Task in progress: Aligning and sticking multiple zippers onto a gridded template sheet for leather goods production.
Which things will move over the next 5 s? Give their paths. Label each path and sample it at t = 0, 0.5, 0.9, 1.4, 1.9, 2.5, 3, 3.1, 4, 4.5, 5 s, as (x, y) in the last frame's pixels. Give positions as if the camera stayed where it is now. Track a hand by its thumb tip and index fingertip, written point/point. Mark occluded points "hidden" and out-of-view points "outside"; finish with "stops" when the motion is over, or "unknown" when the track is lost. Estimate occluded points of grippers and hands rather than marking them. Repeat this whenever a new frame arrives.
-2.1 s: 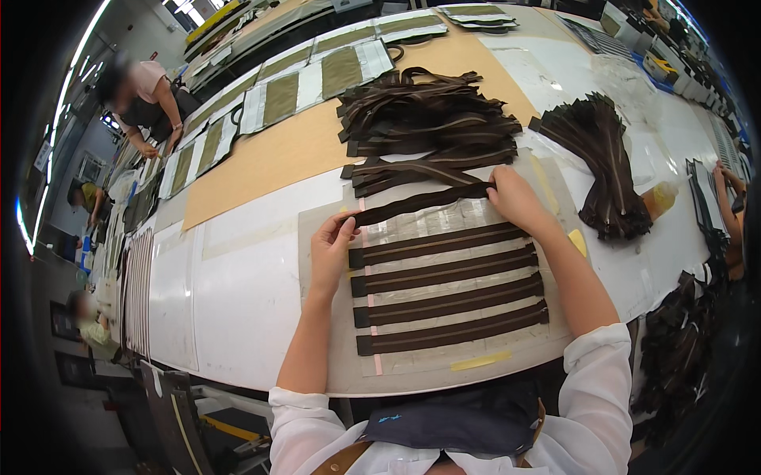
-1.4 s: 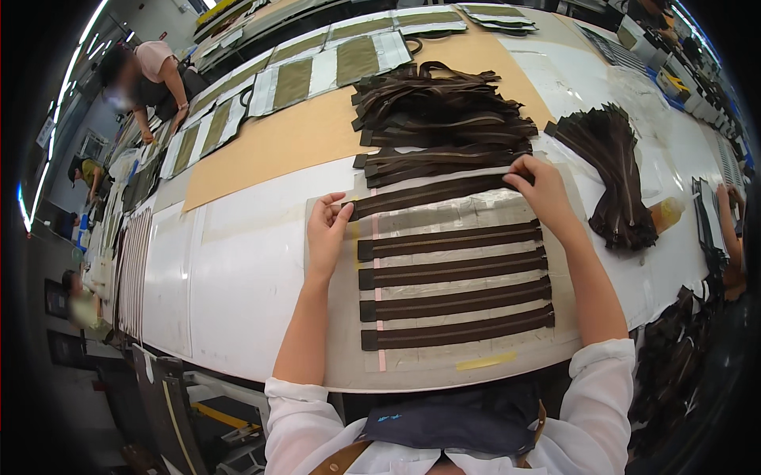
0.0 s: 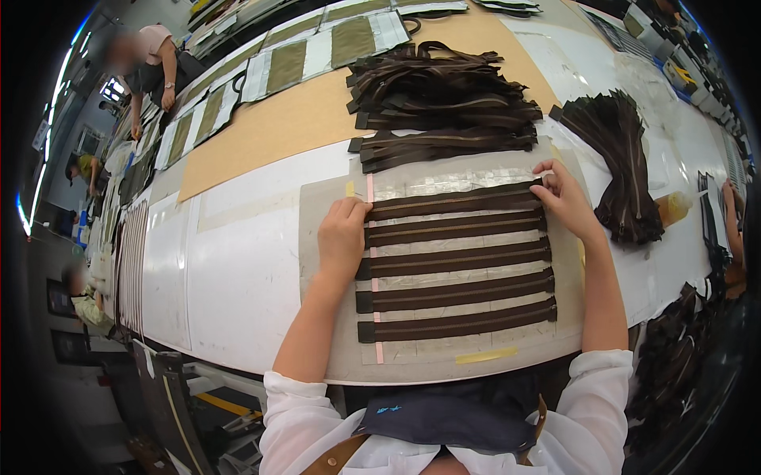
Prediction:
left hand: (362, 217)/(369, 205) (351, 239)/(369, 210) (352, 238)/(369, 211) (349, 241)/(368, 212) (350, 240)/(367, 212) (348, 240)/(368, 212) (347, 238)/(367, 212) (347, 238)/(367, 212) (348, 239)/(368, 211) (357, 238)/(370, 208) (369, 238)/(374, 208)
right hand: (534, 187)/(538, 182) (539, 181)/(540, 177) (539, 185)/(534, 184) (535, 190)/(530, 184) (536, 195)/(533, 193) (538, 196)/(532, 195) (533, 196)/(534, 190) (533, 196)/(536, 188) (533, 200)/(536, 194) (536, 192)/(534, 175) (404, 261)/(399, 203)

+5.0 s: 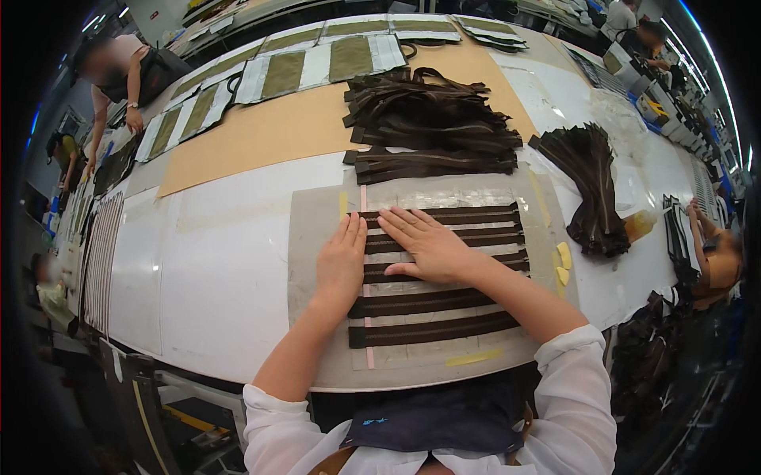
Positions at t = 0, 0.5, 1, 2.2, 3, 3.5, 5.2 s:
yellow tailor's chalk piece: (562, 275) (562, 275) (562, 275) (556, 268) (532, 247) (527, 251) (579, 295)
left hand: (354, 248)/(361, 219) (349, 251)/(359, 220) (343, 241)/(359, 215) stops
right hand: (390, 271)/(387, 216) (481, 260)/(487, 207) (547, 205)/(527, 194) (559, 268)/(560, 265) (527, 250)/(523, 247) (529, 251)/(525, 242) (579, 296)/(582, 285)

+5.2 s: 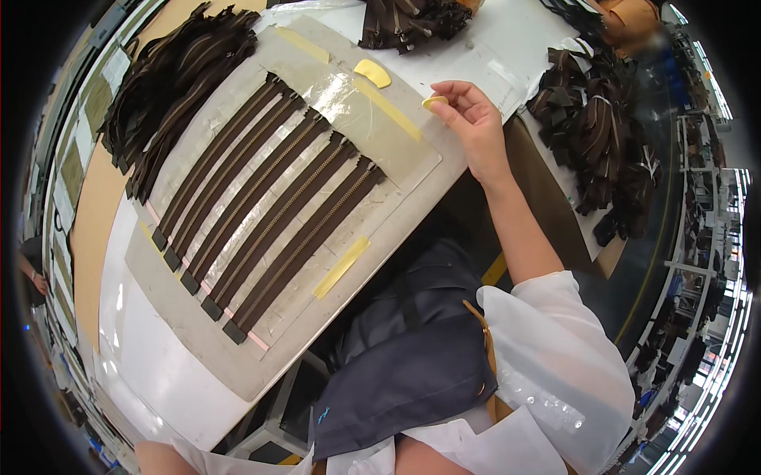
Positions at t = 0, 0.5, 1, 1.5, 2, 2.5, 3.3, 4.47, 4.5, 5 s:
yellow tailor's chalk piece: (434, 102) (436, 99) (438, 100) (436, 99) (430, 102) (421, 108) (381, 155) (397, 194) (396, 193) (328, 208)
right hand: (432, 104)/(430, 88) (439, 101)/(436, 85) (446, 96)/(440, 82) (444, 97)/(439, 78) (431, 109)/(430, 81) (425, 110)/(421, 95) (393, 160)/(384, 166) (403, 204)/(389, 176) (400, 205)/(385, 176) (325, 225)/(306, 190)

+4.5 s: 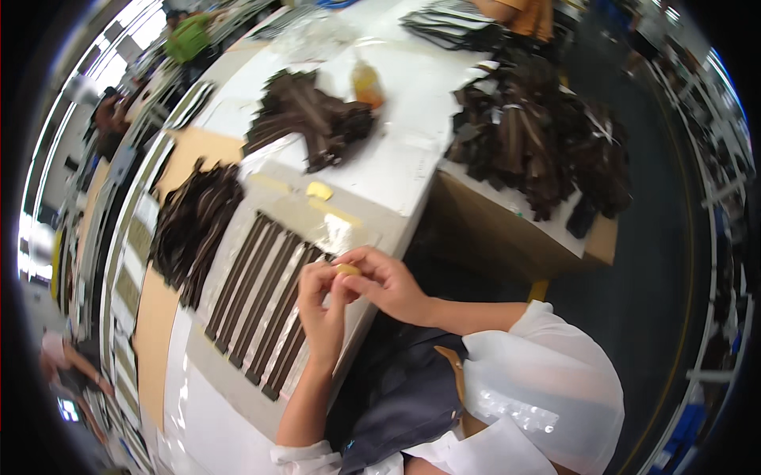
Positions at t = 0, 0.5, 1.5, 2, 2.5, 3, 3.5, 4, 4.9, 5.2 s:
yellow tailor's chalk piece: (347, 271) (307, 291) (227, 279) stops
left hand: (344, 275)/(344, 276) (300, 298)/(302, 298) (242, 314)/(226, 302) stops
right hand: (348, 278)/(337, 262) (306, 302)/(290, 282) (222, 285)/(226, 280) stops

